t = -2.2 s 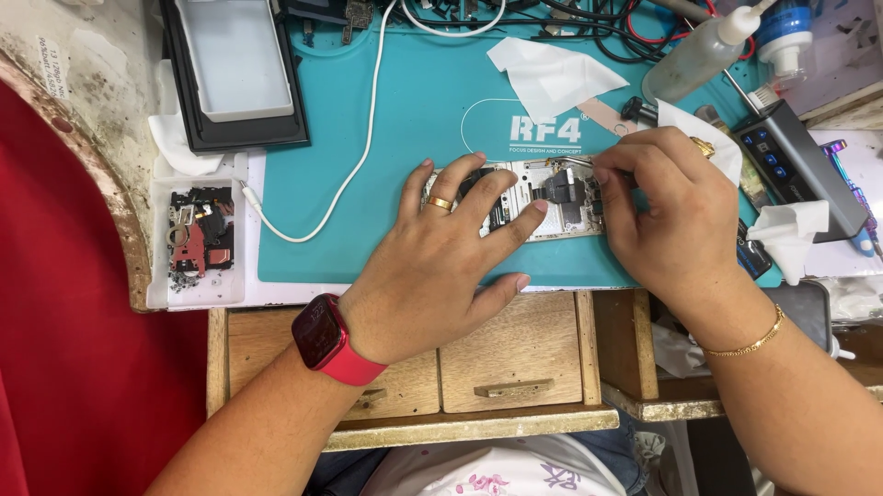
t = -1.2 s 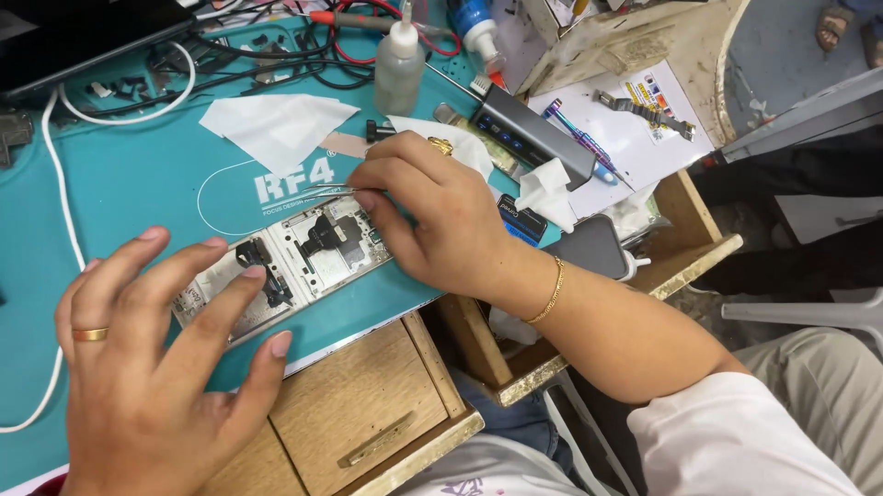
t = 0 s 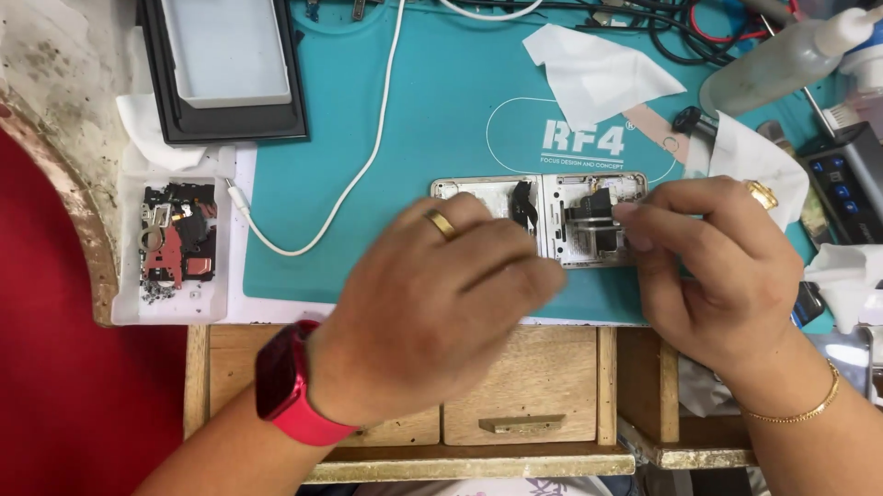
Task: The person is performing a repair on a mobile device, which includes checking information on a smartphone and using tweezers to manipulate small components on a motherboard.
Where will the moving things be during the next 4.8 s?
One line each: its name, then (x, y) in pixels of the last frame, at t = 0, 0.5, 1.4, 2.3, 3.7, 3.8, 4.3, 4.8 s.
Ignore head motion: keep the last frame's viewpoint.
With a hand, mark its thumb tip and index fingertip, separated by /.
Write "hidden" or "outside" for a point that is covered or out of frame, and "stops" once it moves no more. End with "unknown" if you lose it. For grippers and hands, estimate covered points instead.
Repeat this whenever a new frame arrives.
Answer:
metal tweezers: (602, 223) (569, 231) (572, 236) (618, 224) (572, 233) (571, 234) (568, 234) (621, 199)
left hand: (522, 263)/(545, 278) (507, 275)/(520, 248) (506, 269)/(525, 234) (500, 262)/(523, 211) (501, 274)/(521, 250) (501, 274)/(523, 254) (502, 273)/(523, 252) (542, 295)/(559, 234)
right hand: (658, 216)/(628, 214) (620, 240)/(592, 227) (615, 241)/(594, 228) (662, 228)/(621, 221) (611, 234)/(595, 228) (609, 234)/(592, 228) (601, 233)/(590, 231) (659, 199)/(642, 195)

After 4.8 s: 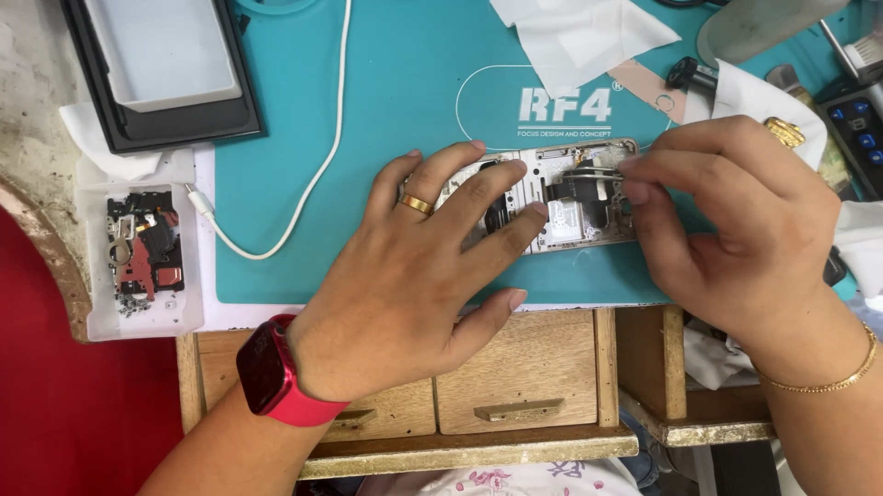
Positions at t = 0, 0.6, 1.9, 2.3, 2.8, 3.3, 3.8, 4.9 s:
metal tweezers: (607, 174) (605, 179) (554, 190) (549, 188) (557, 207) (549, 212) stops
left hand: (523, 287)/(536, 219) (552, 297)/(550, 208) (460, 242)/(499, 204) (464, 237)/(507, 200) (467, 241)/(492, 234) (460, 248)/(492, 239) stops
right hand: (649, 171)/(630, 167) (643, 178)/(629, 174) (604, 187)/(575, 183) (598, 189)/(570, 185) (601, 197)/(579, 205) (602, 206)/(576, 208) (593, 202)/(571, 208) (597, 211)/(572, 214)

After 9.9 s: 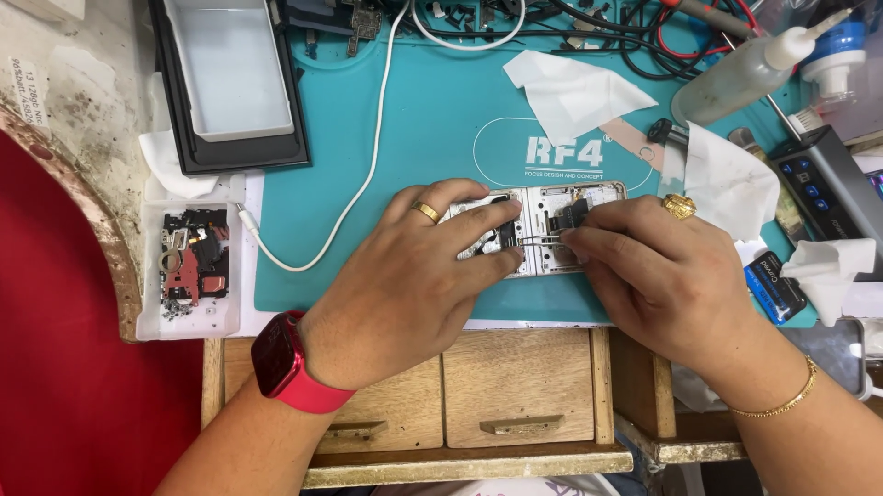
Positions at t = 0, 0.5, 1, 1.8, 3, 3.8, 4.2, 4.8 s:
left hand: (479, 272)/(514, 258) (481, 259)/(510, 240) (476, 269)/(511, 257) (475, 270)/(512, 259) (457, 262)/(510, 246) (463, 258)/(513, 238) (465, 255)/(522, 231) (476, 268)/(498, 260)

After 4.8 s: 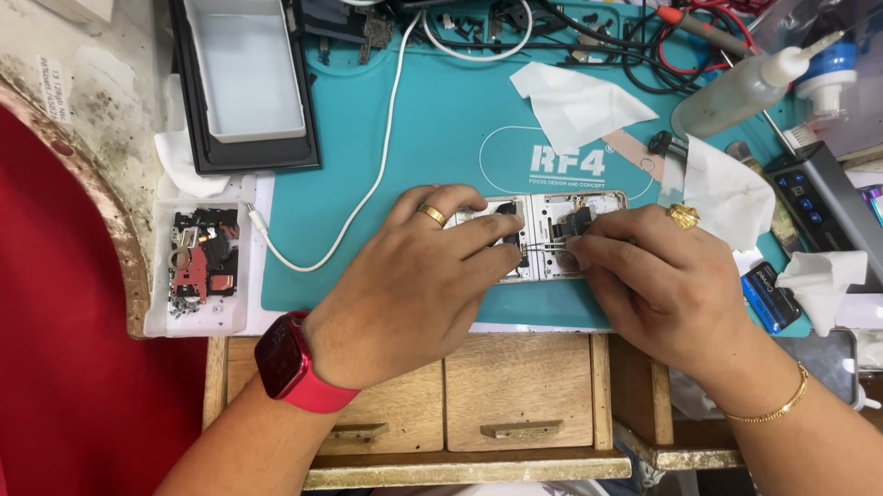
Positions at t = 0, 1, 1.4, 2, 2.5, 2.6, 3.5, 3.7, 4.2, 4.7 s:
metal tweezers: (556, 247) (560, 243) (554, 250) (558, 252) (643, 210) (652, 219) (616, 231) (628, 224) (619, 231) (622, 217)
left hand: (481, 271)/(502, 264) (479, 278)/(510, 267) (479, 279)/(510, 265) (483, 280)/(512, 265) (514, 281)/(544, 249) (517, 287)/(544, 235) (521, 286)/(543, 211) (517, 282)/(551, 237) (515, 287)/(546, 252) (514, 288)/(541, 256)
right hand: (594, 251)/(576, 245) (596, 244)/(586, 244) (591, 254)/(573, 248) (589, 253)/(579, 250) (649, 214)/(655, 196) (614, 231)/(653, 167) (591, 250)/(617, 179) (605, 233)/(632, 176) (608, 238)/(620, 182) (610, 222)/(625, 174)

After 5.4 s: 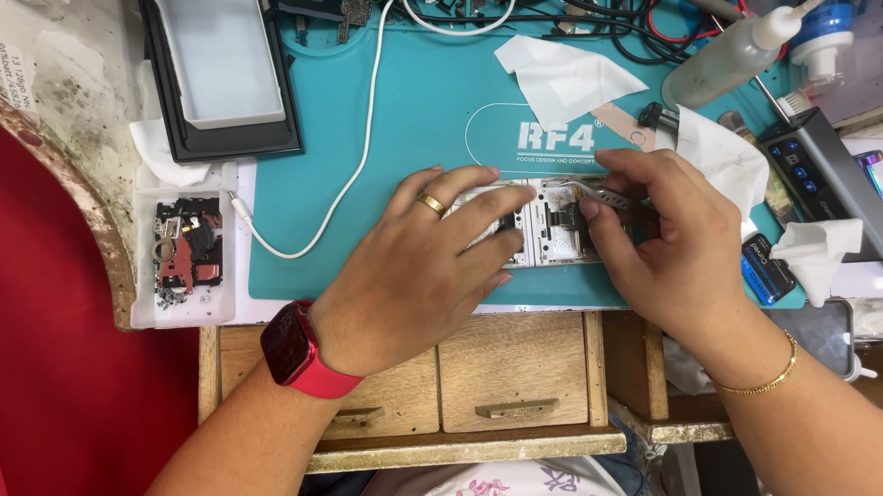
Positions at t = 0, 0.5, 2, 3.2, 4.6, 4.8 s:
metal tweezers: (607, 198) (557, 225) (551, 229) (550, 228) (572, 220) (576, 219)
left hand: (502, 266)/(509, 248) (501, 271)/(510, 249) (501, 269)/(510, 248) (500, 266)/(509, 248) (495, 272)/(512, 245) (510, 276)/(527, 244)
right hand: (595, 199)/(604, 163) (583, 226)/(575, 223) (573, 229)/(572, 230) (573, 230)/(571, 228) (594, 224)/(586, 215) (603, 228)/(591, 216)

